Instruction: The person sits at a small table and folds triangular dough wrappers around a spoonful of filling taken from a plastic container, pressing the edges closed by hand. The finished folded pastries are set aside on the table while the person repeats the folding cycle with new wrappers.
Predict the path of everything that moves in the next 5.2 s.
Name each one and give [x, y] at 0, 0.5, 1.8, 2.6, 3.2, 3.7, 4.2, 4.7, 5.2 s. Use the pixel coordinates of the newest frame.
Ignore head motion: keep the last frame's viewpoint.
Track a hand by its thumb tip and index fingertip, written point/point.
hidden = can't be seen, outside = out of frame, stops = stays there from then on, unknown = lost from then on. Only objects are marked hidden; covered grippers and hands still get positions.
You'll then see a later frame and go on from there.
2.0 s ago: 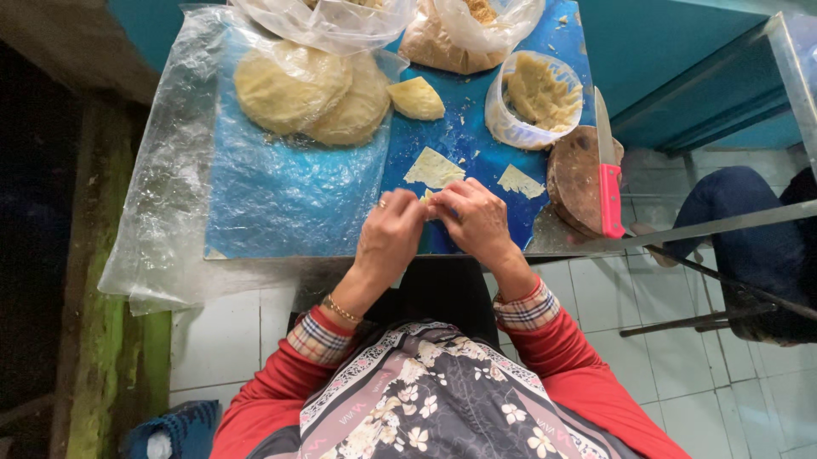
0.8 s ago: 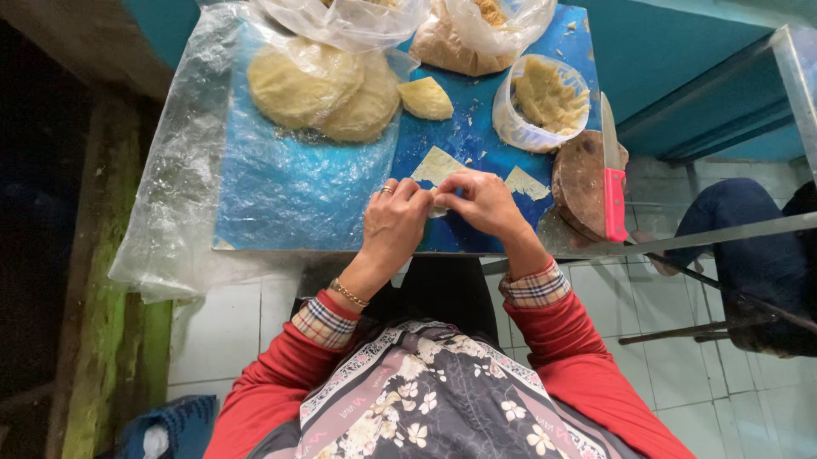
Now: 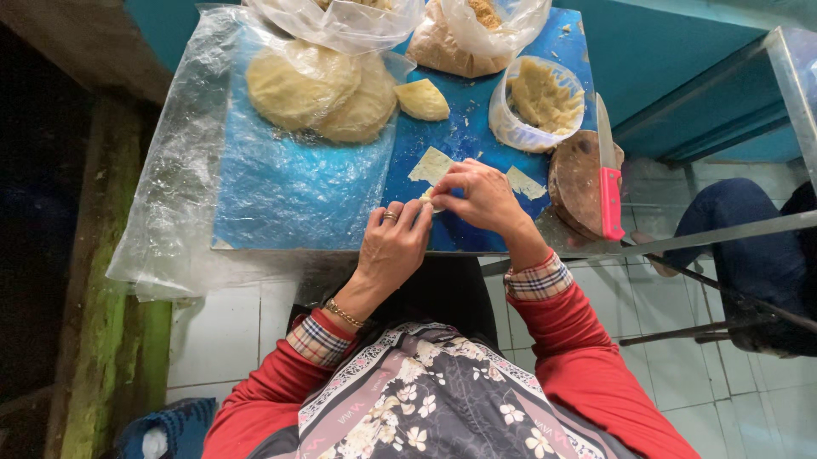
dough wrapper with filling: [429, 199] [431, 199] [431, 193] [432, 195] [431, 200] [441, 189] [438, 188] [457, 185] [512, 169]
left hand: [424, 227]/[428, 206] [432, 231]/[430, 213] [435, 233]/[438, 209] [433, 236]/[438, 212] [431, 243]/[432, 218] [430, 239]/[431, 217] [434, 195]/[429, 185] [415, 195]/[412, 189] [432, 193]/[431, 186]
right hand: [436, 202]/[438, 197] [434, 197]/[437, 193] [436, 186]/[439, 183] [432, 188]/[437, 180] [435, 197]/[442, 190] [452, 176]/[451, 172] [445, 188]/[447, 182] [469, 185]/[468, 179] [520, 173]/[516, 167]

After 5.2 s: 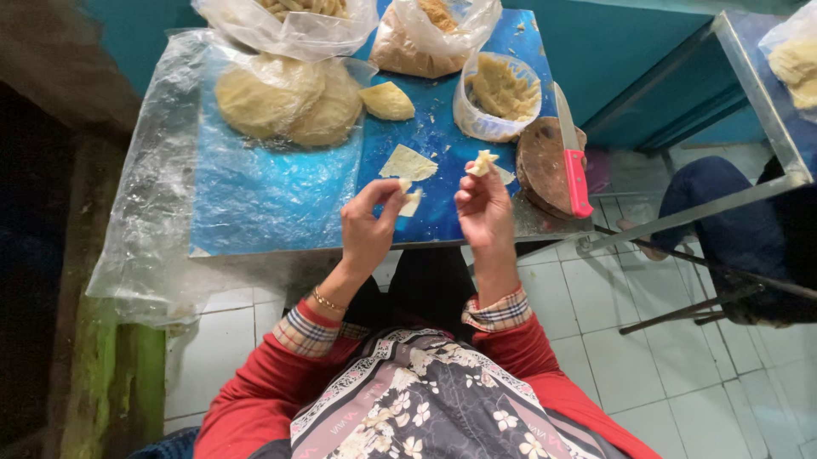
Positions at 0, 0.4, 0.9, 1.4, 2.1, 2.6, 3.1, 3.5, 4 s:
dough wrapper with filling: [483, 163] [565, 192] [441, 191] [404, 207] [414, 223] [412, 230] [407, 212] stops
torn piece of dough wrapper: [410, 199] [505, 175] [491, 179] stops
left hand: [405, 190]/[403, 184] [485, 170]/[503, 168] [433, 178]/[440, 178] [399, 193]/[399, 188] [405, 238]/[403, 234] [403, 216]/[402, 208] [401, 196]/[402, 186] [393, 222]/[389, 215] [398, 228]/[391, 223]
right hand: [490, 166]/[486, 162] [573, 195]/[575, 189] [451, 192]/[450, 186] [416, 211]/[413, 203] [421, 238]/[420, 231] [438, 230]/[436, 217] [426, 206]/[431, 203] [437, 210]/[440, 208] [440, 212]/[441, 206]

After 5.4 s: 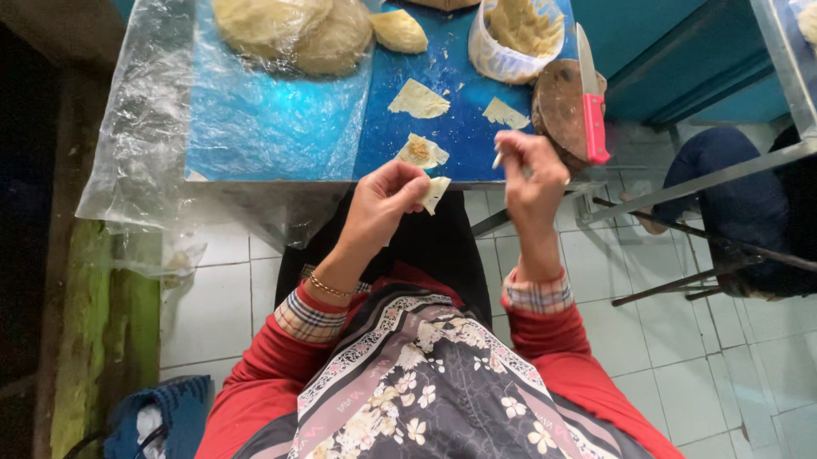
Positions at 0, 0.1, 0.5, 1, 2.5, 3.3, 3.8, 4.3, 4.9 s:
torn piece of dough wrapper: [435, 193] [432, 185] [405, 198] [414, 200] [428, 178] stops
small dough scrap: [498, 159] [530, 93] [498, 136] stops
left hand: [422, 178]/[424, 183] [418, 171]/[422, 178] [399, 176]/[403, 178] [427, 196]/[425, 196] [418, 178]/[415, 163] [416, 181]/[411, 159] [404, 162]/[406, 157] [404, 164]/[404, 158] [412, 136]/[404, 134]
right hand: [502, 148]/[499, 141] [514, 117]/[511, 109] [487, 131]/[491, 117] [438, 202]/[432, 196] [445, 178]/[447, 173] [438, 168]/[439, 158] [435, 170]/[432, 164] [430, 155]/[422, 150] [433, 159]/[431, 154]

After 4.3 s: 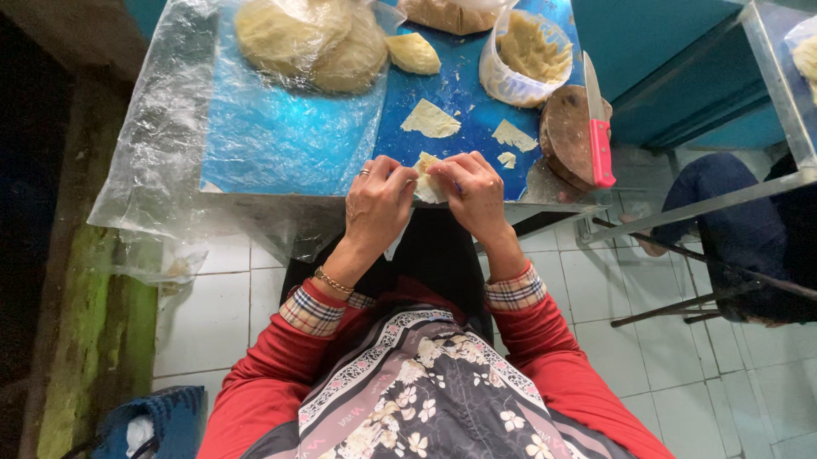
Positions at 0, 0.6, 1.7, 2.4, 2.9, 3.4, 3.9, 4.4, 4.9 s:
torn piece of dough wrapper: [430, 189] [435, 192] [432, 136] [438, 151] [434, 154] [438, 147] [419, 154] [413, 154] [408, 160]
left hand: [413, 183]/[414, 177] [421, 155]/[413, 152] [420, 157]/[417, 151] [424, 162]/[423, 158] [422, 157]/[423, 153] [419, 152]/[426, 146] [410, 182]/[405, 176] [408, 189]/[402, 185] [397, 187]/[398, 169]
right hand: [439, 175]/[431, 170] [441, 179]/[440, 174] [436, 119]/[433, 113] [429, 137]/[426, 132] [427, 144]/[419, 133] [458, 148]/[447, 140] [453, 185]/[450, 174] [444, 191]/[447, 183] [446, 196]/[442, 188]

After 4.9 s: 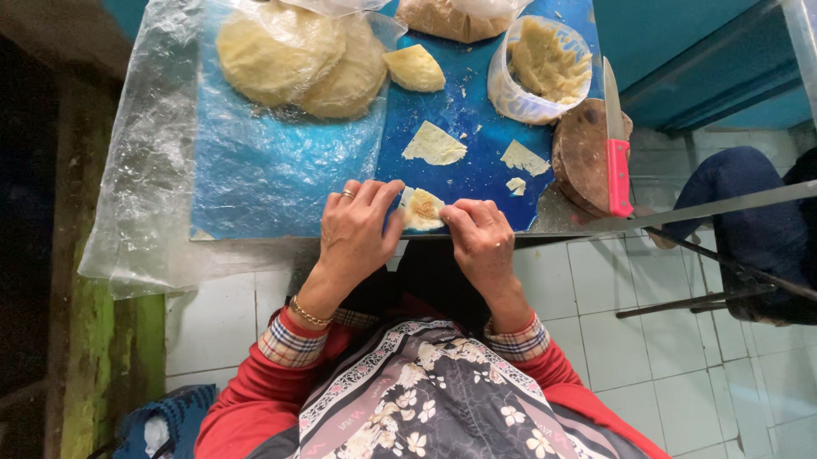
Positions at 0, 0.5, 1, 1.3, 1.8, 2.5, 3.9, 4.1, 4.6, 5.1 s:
torn piece of dough wrapper: [408, 199] [422, 186] [422, 178] stops
left hand: [399, 212]/[399, 194] [407, 173]/[404, 169] [407, 213]/[396, 208] [412, 208]/[402, 208] [396, 199]/[387, 201] [395, 195]/[388, 194] [408, 188]/[404, 188] [409, 185]/[405, 187] [396, 208]/[391, 198] [402, 218]/[396, 215]
right hand: [450, 218]/[446, 212] [460, 217]/[451, 208] [457, 216]/[448, 208] [456, 216]/[447, 208] [448, 215]/[436, 202] [558, 117]/[558, 103] [466, 149]/[443, 143] [506, 42]/[495, 25] [464, 169]/[468, 164] [450, 214]/[455, 207]

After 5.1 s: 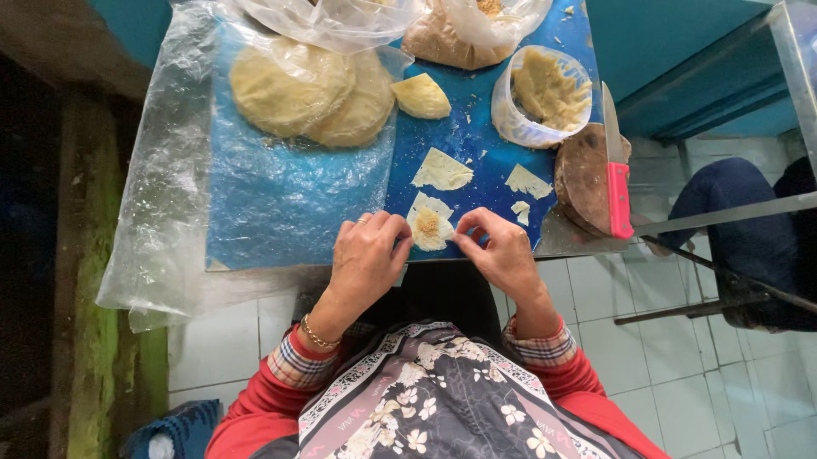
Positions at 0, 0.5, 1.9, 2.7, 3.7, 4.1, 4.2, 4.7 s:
dough wrapper with filling: [429, 224] [431, 227] [422, 211] [431, 203] [432, 215] stops
left hand: [409, 240]/[404, 237] [423, 243]/[421, 234] [407, 209]/[402, 210] [417, 206]/[412, 209] [417, 213]/[414, 216] [418, 209]/[419, 207] [419, 216]/[421, 212] [425, 224]/[423, 220]
right hand: [455, 235]/[460, 228] [434, 251]/[438, 230] [428, 214]/[432, 210] [447, 192]/[451, 187] [442, 219]/[444, 207] [433, 221]/[433, 212] stops

